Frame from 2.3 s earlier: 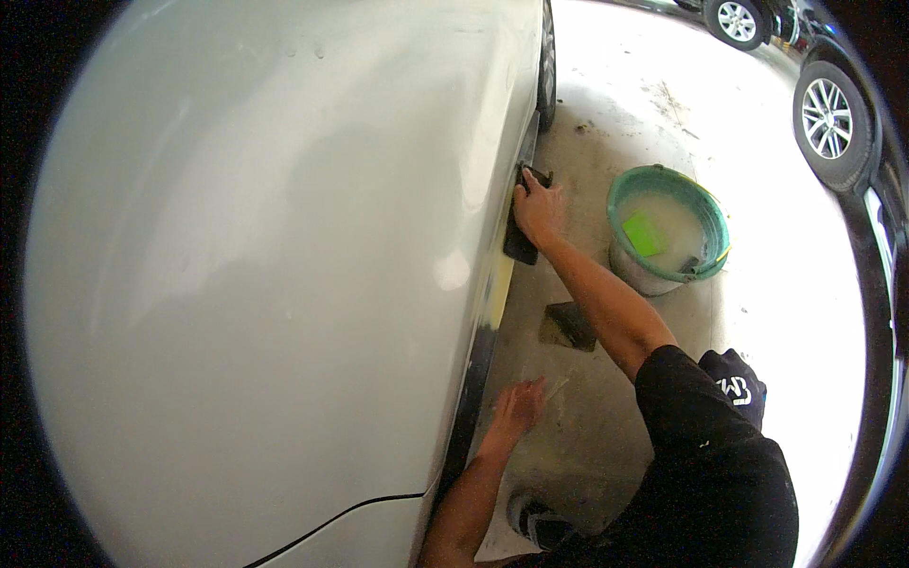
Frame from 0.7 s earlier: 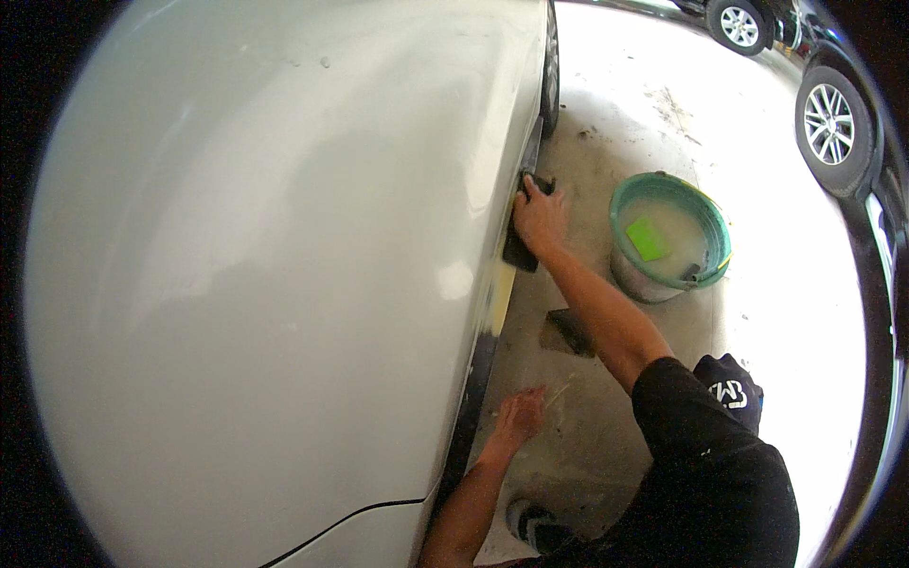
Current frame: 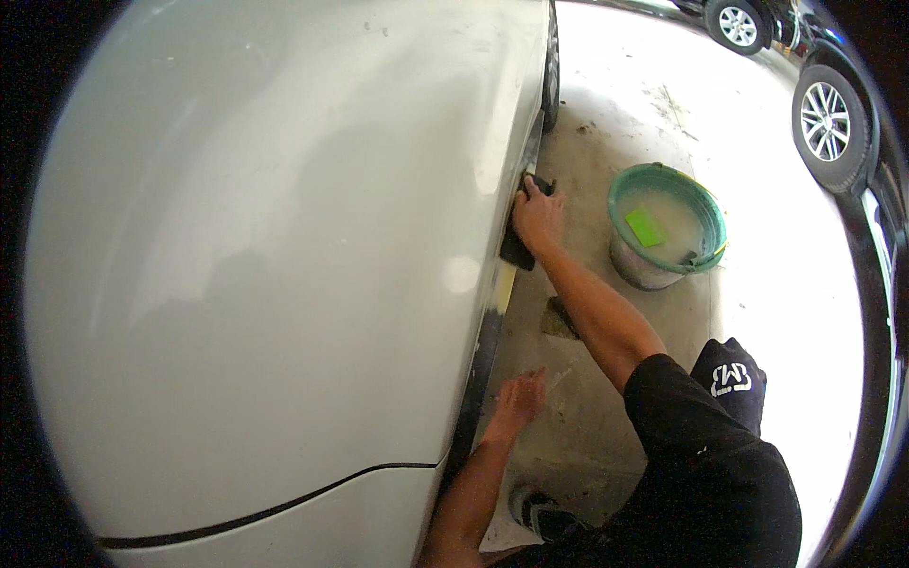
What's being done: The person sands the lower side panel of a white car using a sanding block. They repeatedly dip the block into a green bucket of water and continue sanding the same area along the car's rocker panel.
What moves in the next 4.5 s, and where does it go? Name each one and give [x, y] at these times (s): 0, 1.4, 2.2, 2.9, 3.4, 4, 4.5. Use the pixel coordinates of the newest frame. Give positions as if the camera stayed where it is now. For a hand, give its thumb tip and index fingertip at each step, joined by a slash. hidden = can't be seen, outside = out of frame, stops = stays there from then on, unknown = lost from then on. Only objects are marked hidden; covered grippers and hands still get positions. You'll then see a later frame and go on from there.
black sanding block: [527, 222] [520, 214] [523, 215] [521, 247] [504, 290] [515, 307] [531, 298]
left hand: [537, 387]/[538, 376] [532, 390]/[534, 374] [546, 351]/[546, 338] [565, 427]/[564, 403] [524, 420]/[519, 397] [528, 405]/[523, 384] [514, 408]/[516, 386]
right hand: [518, 194]/[527, 178] [511, 191]/[517, 175] [520, 187]/[526, 171] [511, 228]/[520, 207] [502, 261]/[511, 238] [514, 280]/[522, 258] [519, 281]/[530, 259]

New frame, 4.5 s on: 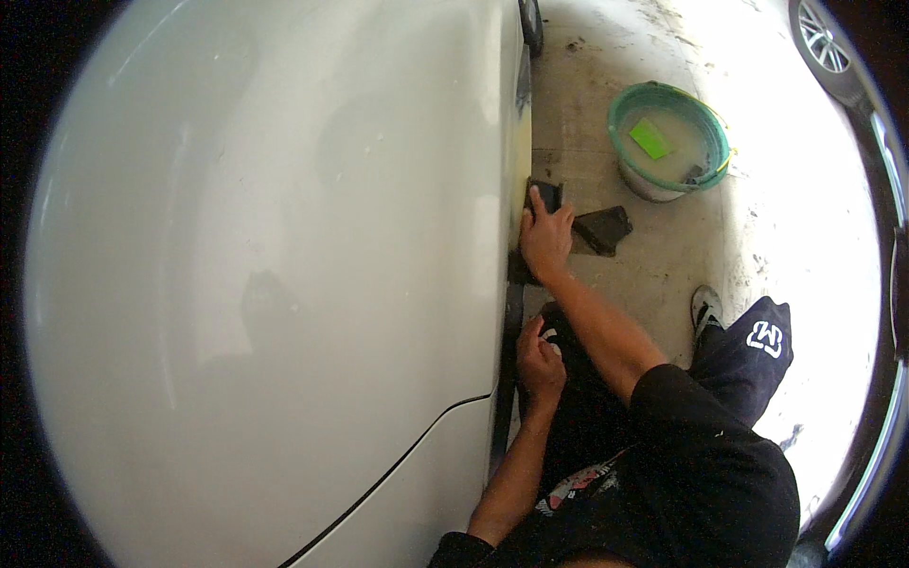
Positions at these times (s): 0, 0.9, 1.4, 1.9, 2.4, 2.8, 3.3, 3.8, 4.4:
black sanding block: [538, 231] [539, 197] [535, 171] [517, 178] [529, 146] [522, 150] [519, 139] [534, 135] [533, 158]
right hand: [524, 217]/[530, 193] [521, 183]/[529, 160] [516, 159]/[523, 137] [507, 149]/[510, 127] [515, 127]/[519, 109] [511, 127]/[513, 108] [512, 113]/[516, 93] [521, 116]/[525, 97] [526, 141]/[531, 122]

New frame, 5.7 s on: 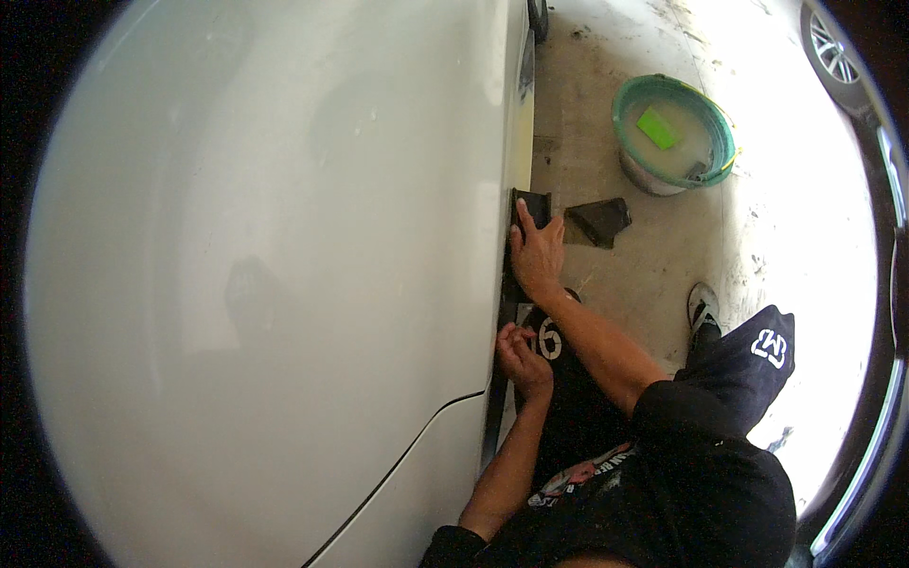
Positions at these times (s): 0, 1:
black sanding block: [528, 246] [535, 224]

